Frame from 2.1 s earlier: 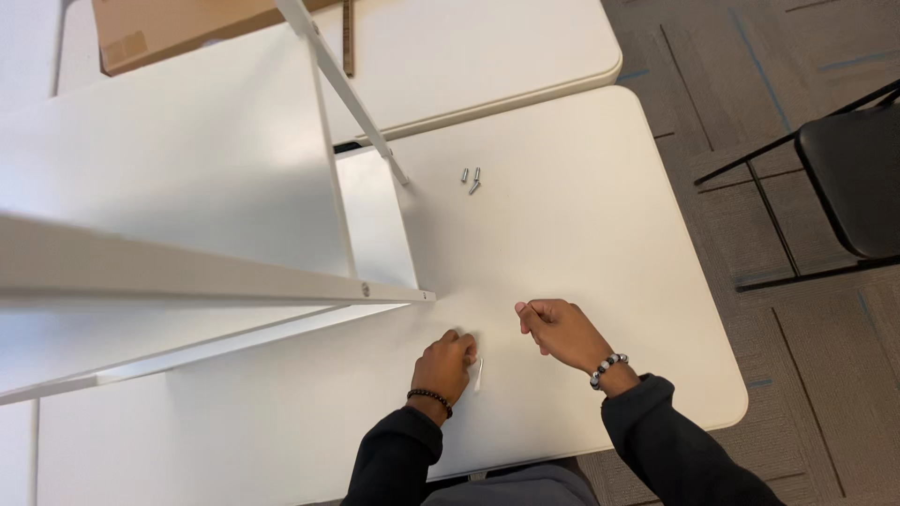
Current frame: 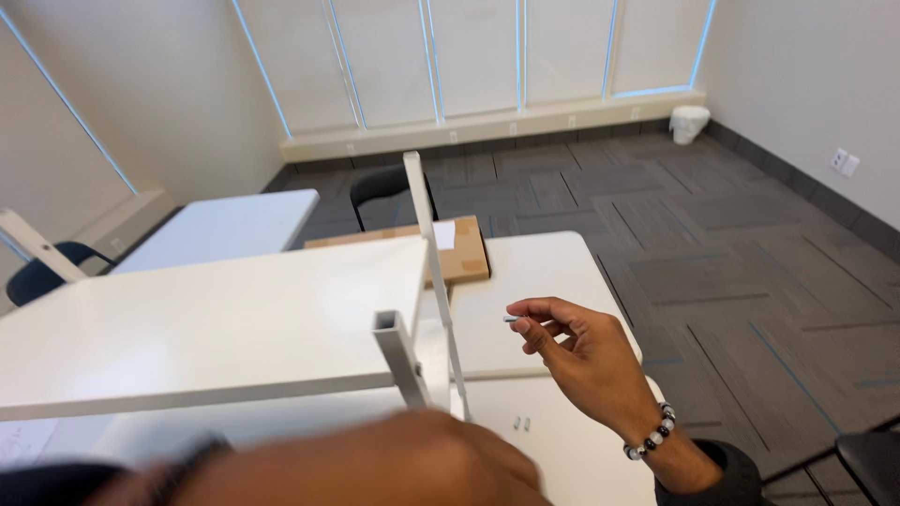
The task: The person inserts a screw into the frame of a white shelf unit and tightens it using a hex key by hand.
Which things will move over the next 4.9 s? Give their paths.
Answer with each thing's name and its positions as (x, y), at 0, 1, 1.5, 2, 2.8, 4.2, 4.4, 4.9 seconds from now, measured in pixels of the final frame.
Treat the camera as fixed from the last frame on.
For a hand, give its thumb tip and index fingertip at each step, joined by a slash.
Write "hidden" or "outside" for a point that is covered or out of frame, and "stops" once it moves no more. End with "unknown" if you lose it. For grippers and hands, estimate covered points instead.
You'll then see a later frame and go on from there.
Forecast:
silver screw: (512, 319) (439, 209) hidden hidden hidden hidden hidden hidden
white shelf panel: (211, 320) (231, 313) (245, 324) (244, 319) (240, 314) (240, 310) (237, 310) (246, 307)
left hand: outside (392, 210)/(392, 235) (394, 201)/(383, 235) (392, 199)/(370, 236) (391, 194)/(367, 233) (393, 185)/(372, 235) (392, 183)/(373, 233) (398, 178)/(379, 227)
right hand: (520, 324)/(508, 315) (431, 204)/(436, 200) (430, 209)/(434, 204) (426, 209)/(434, 203) (417, 212)/(429, 214) (431, 196)/(439, 233) (440, 187)/(446, 236) (441, 207)/(440, 218)

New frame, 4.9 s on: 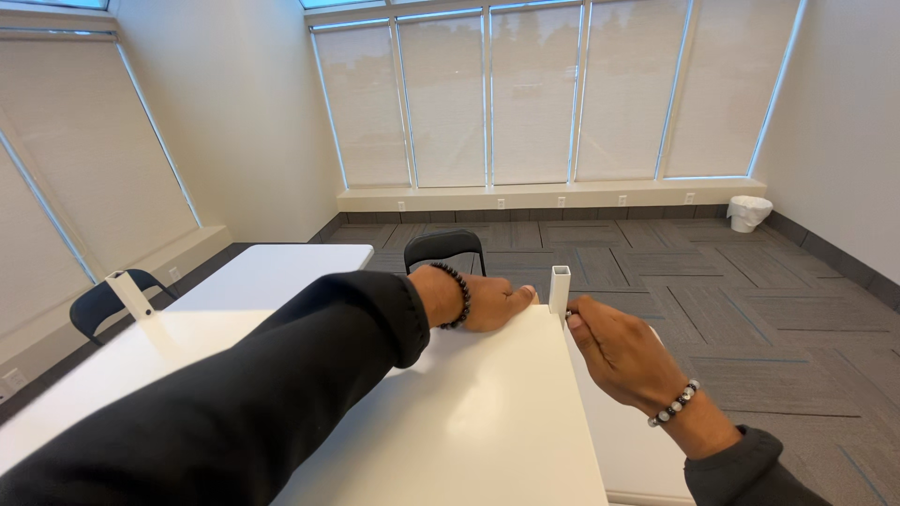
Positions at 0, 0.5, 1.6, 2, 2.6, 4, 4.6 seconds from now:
left hand: (530, 278)/(495, 325) (525, 283)/(491, 321) (528, 282)/(500, 307) (528, 286)/(499, 302) (535, 284)/(500, 315) (529, 292)/(498, 307) (545, 292)/(502, 295)
right hand: (575, 315)/(565, 323) (568, 307)/(571, 341) (582, 301)/(569, 330) (572, 312)/(559, 323) (570, 292)/(580, 347) (590, 329)/(579, 340) (575, 318)/(569, 323)

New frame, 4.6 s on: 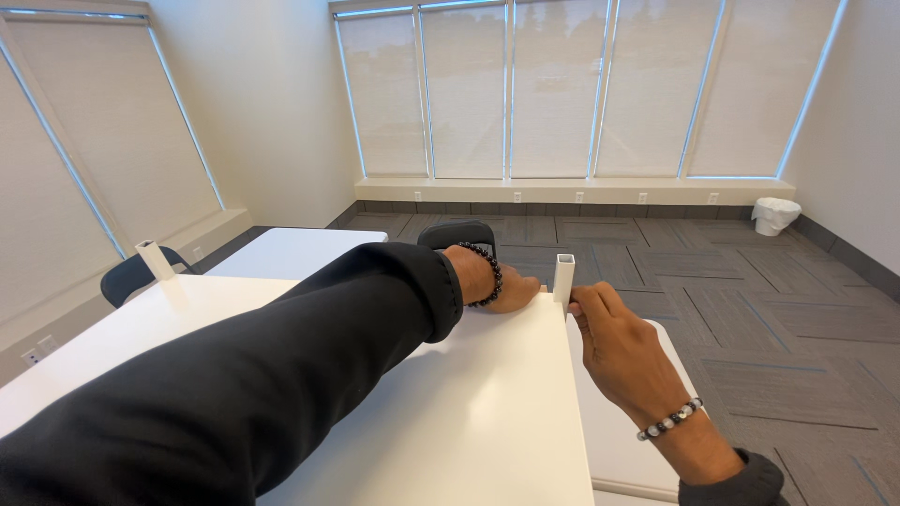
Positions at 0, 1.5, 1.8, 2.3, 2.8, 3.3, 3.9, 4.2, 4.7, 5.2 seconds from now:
white shelf panel: (354, 389) (358, 391) (360, 393) (359, 393) (360, 394) (357, 390) (358, 390) (329, 385) stops
left hand: (549, 277)/(509, 280) (548, 281)/(511, 280) (543, 284)/(514, 283) (536, 277)/(506, 291) (547, 280)/(507, 290) (554, 288)/(513, 276) (530, 281)/(504, 293) (546, 308)/(526, 323) outside outside
right hand: (577, 304)/(572, 308) (580, 299)/(570, 320) (579, 290)/(587, 332) (583, 308)/(574, 304) (581, 300)/(584, 328) (580, 290)/(589, 334) (595, 294)/(600, 360) (613, 329)/(641, 403) outside outside

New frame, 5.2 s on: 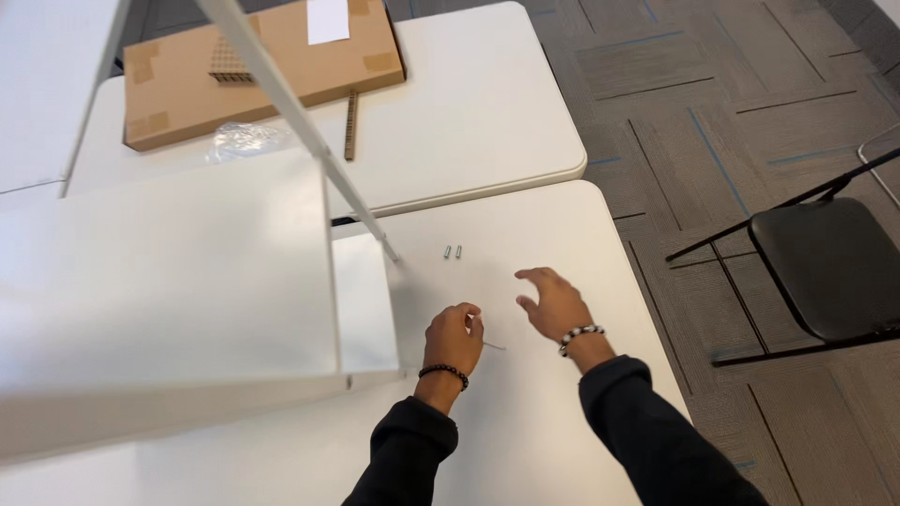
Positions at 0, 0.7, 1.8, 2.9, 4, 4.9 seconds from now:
silver screw: (458, 252) (456, 247) outside outside outside hidden
white shelf panel: (148, 281) (148, 281) (148, 281) (131, 67) (152, 103) (138, 95)
left hand: (477, 320)/(480, 318) (456, 277)/(464, 261) outside outside outside outside
right hand: (520, 301)/(515, 281) (524, 326)/(512, 285) outside outside outside outside

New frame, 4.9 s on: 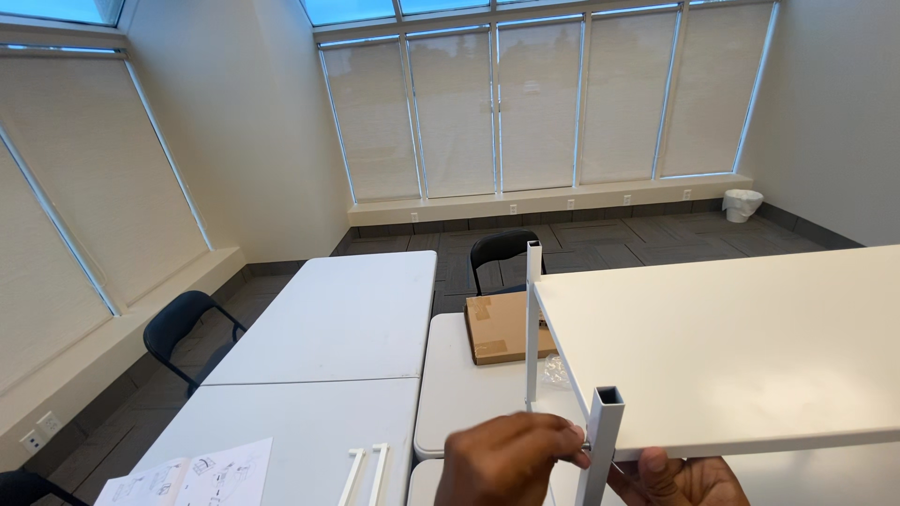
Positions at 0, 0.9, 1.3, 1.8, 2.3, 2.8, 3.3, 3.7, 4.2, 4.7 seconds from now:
silver screw: (585, 447) hidden hidden hidden hidden hidden hidden (557, 419) hidden hidden
white shelf panel: (759, 342) (768, 332) (775, 332) (789, 333) (783, 336) (780, 335) stops
left hand: (571, 447)/(584, 449) (558, 419)/(565, 408) (566, 407)/(566, 406) (561, 424)/(565, 403) (557, 423)/(561, 405) (556, 418)/(562, 409) (555, 419)/(561, 407) (551, 416)/(555, 406) (555, 423)/(558, 408) (554, 402)/(541, 443)
right hand: (649, 445)/(661, 390) (624, 420)/(593, 408) (614, 408)/(573, 422) (618, 410)/(596, 446) (618, 409)/(575, 418) (617, 413)/(583, 441) (634, 397)/(578, 409) (629, 403)/(601, 415) (628, 401)/(606, 414) (628, 400)/(604, 397)

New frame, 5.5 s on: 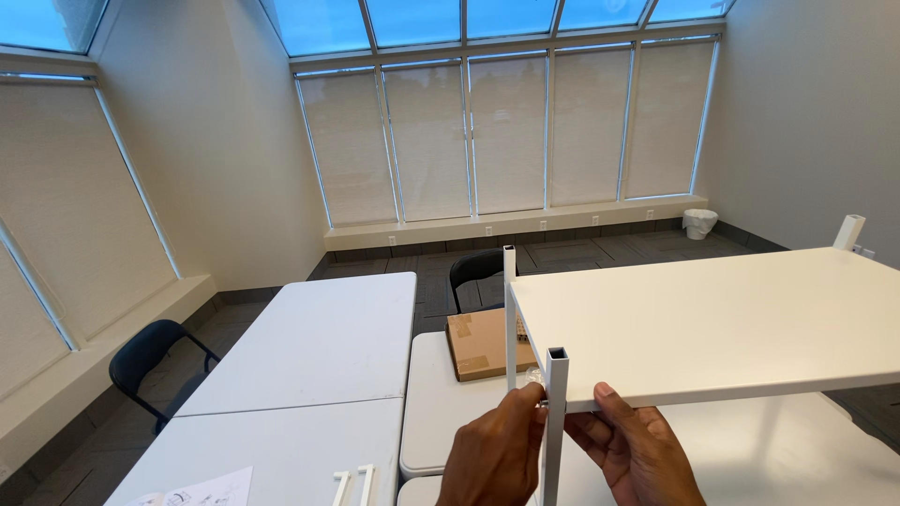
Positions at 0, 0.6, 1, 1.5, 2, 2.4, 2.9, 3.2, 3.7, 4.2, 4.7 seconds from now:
left hand: (540, 410)/(539, 403) (546, 398)/(544, 408) (542, 391)/(541, 425) (545, 394)/(542, 418) (550, 404)/(545, 402) (545, 389)/(541, 420) (544, 389)/(540, 415) (548, 398)/(543, 414) (554, 394)/(549, 417) (577, 441)/(555, 460) outside
right hand: (602, 388)/(579, 395) (605, 386)/(576, 399) (605, 385)/(572, 403) (609, 385)/(576, 392) (611, 384)/(576, 393) (614, 381)/(585, 389) (611, 384)/(593, 391) (611, 385)/(589, 384) (623, 386)/(587, 387) (651, 450)/(633, 418) outside

